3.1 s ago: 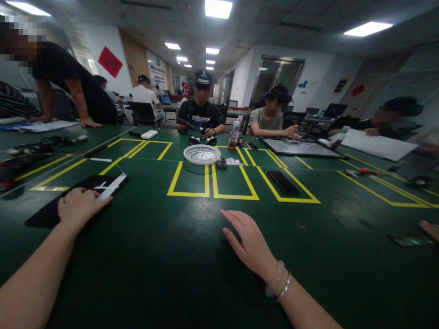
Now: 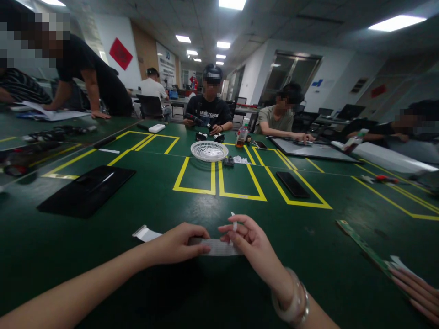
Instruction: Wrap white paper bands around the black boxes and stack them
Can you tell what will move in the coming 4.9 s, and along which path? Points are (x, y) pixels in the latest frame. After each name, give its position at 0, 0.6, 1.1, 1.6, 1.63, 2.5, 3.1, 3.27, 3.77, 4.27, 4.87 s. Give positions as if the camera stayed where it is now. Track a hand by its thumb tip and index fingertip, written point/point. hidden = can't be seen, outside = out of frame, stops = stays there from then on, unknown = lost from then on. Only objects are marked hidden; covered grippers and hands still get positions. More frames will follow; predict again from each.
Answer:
flat glossy black box: (89, 190) (89, 190) (89, 190) (89, 190) (89, 190) (89, 190) (89, 190) (89, 190) (89, 190) (89, 185) (165, 183)
white paper band: (202, 246) (202, 250) (203, 255) (203, 256) (203, 256) (203, 258) (205, 253) (201, 249) (200, 247) (215, 227) (251, 181)
left hand: (210, 251)/(209, 250) (211, 253)/(215, 253) (212, 259)/(217, 259) (213, 261)/(216, 261) (213, 261)/(216, 261) (217, 251)/(216, 258) (218, 240)/(207, 253) (214, 234)/(209, 243) (204, 237)/(212, 224) (120, 187)/(100, 182) (167, 204)/(166, 181)
right hand: (230, 229)/(225, 221) (219, 246)/(223, 211) (212, 251)/(216, 255) (210, 252)/(212, 252) (210, 252)/(212, 252) (210, 248)/(209, 232) (214, 271)/(209, 226) (213, 263)/(207, 232) (211, 260)/(204, 239) (234, 237)/(227, 224) (265, 200)/(264, 192)

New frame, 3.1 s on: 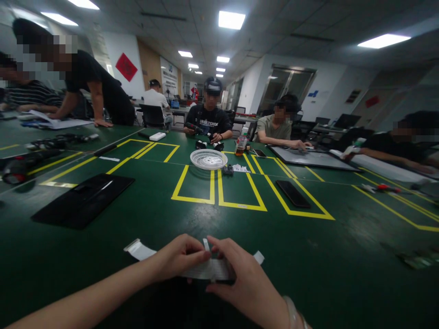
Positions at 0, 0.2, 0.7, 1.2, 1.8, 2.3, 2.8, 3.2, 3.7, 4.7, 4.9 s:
flat glossy black box: (85, 199) (85, 199) (85, 199) (86, 195) (163, 194) (212, 238) (207, 235) (206, 235) (200, 233) (87, 201) (73, 197)
white paper band: (202, 269) (198, 264) (197, 263) (213, 240) (250, 192) (223, 213) (200, 248) (199, 248) (196, 246) (107, 198) (96, 191)
left hand: (216, 255)/(204, 269) (211, 249)/(207, 257) (202, 252)/(210, 237) (118, 196)/(98, 191) (165, 214)/(165, 190) (199, 271)/(213, 239) (194, 259)/(203, 246) (199, 272)/(209, 232) (198, 262)/(207, 225) unknown
right hand: (212, 289)/(206, 240) (211, 280)/(204, 246) (208, 277)/(202, 254) (233, 251)/(226, 237) (264, 211)/(263, 202) (244, 228)/(241, 211) (221, 261)/(215, 232) (205, 308)/(209, 247) (232, 242)/(232, 213) (229, 249)/(220, 243) (229, 250)/(220, 244)

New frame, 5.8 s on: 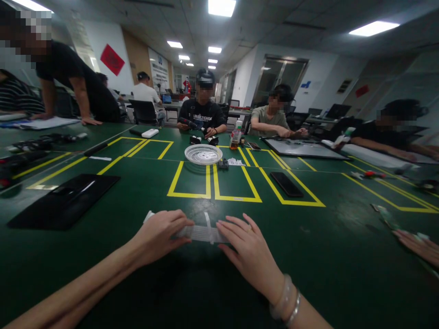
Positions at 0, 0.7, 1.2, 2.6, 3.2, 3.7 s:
flat glossy black box: (67, 200) (67, 201) (70, 199) (200, 227) stops
white paper band: (199, 233) (231, 179) (249, 195) (198, 239) (195, 242) (193, 242)
left hand: (184, 237)/(192, 225) (128, 189)/(110, 180) (103, 195)/(87, 197) (197, 259)/(205, 249) (195, 262)/(204, 244) (198, 258)/(205, 219)
right hand: (224, 244)/(214, 226) (246, 211)/(243, 204) (253, 208)/(245, 206) (226, 244)/(217, 234) (219, 257)/(213, 246) (223, 244)/(211, 228)

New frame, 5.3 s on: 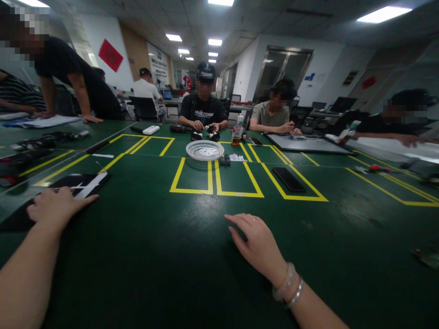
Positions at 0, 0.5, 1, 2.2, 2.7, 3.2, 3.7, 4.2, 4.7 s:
flat glossy black box: (54, 200) (55, 200) (55, 200) (55, 200) (56, 201) (97, 193) (201, 219) (202, 227) (199, 226)
white paper band: (82, 193) (82, 194) (84, 197) (205, 221) (207, 207) (216, 194) (218, 199) (205, 202) (194, 235)
left hand: (100, 193)/(76, 210) (98, 195)/(63, 207) (100, 198)/(82, 206) (133, 195)/(130, 188) (103, 194)/(77, 216) (125, 198)/(118, 199) (197, 246)/(203, 213) (165, 247)/(182, 216) (132, 231)/(142, 230)
right hand: (233, 228)/(225, 217) (234, 228)/(224, 217) (233, 230)/(224, 218) (235, 231)/(227, 219) (236, 219)/(229, 217) (248, 206)/(238, 217) (255, 211)/(242, 200) (236, 225)/(230, 212) (225, 243)/(218, 238)

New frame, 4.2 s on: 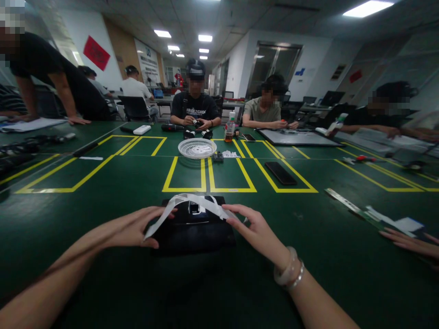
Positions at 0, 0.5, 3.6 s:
white paper band: (196, 199) (186, 234) (64, 215)
left hand: (157, 247)/(174, 215) (123, 233)/(134, 232) (82, 197)/(71, 208)
right hand: (227, 220)/(221, 208) (218, 239)/(211, 235) (223, 229)/(214, 220)

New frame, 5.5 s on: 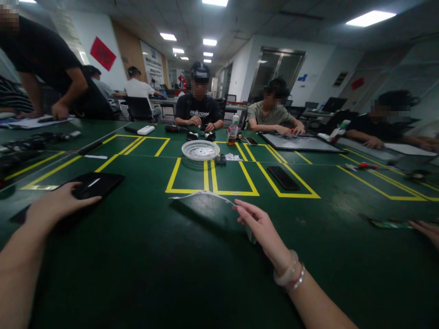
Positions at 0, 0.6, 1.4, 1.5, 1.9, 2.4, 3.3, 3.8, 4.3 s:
flat glossy black box: hidden (194, 219) (194, 225) (194, 225) (194, 223) (189, 220) (47, 201) (39, 206) (39, 206)
white paper band: (214, 196) (222, 172) (193, 231) (191, 231) (192, 231) (187, 226) (70, 193) (69, 197) (99, 189)
right hand: (238, 208)/(234, 200) (251, 203)/(247, 192) (222, 236)/(211, 231) (222, 238)/(211, 233) (220, 242)/(212, 231) (229, 225)/(221, 212) (229, 228)/(220, 218) stops

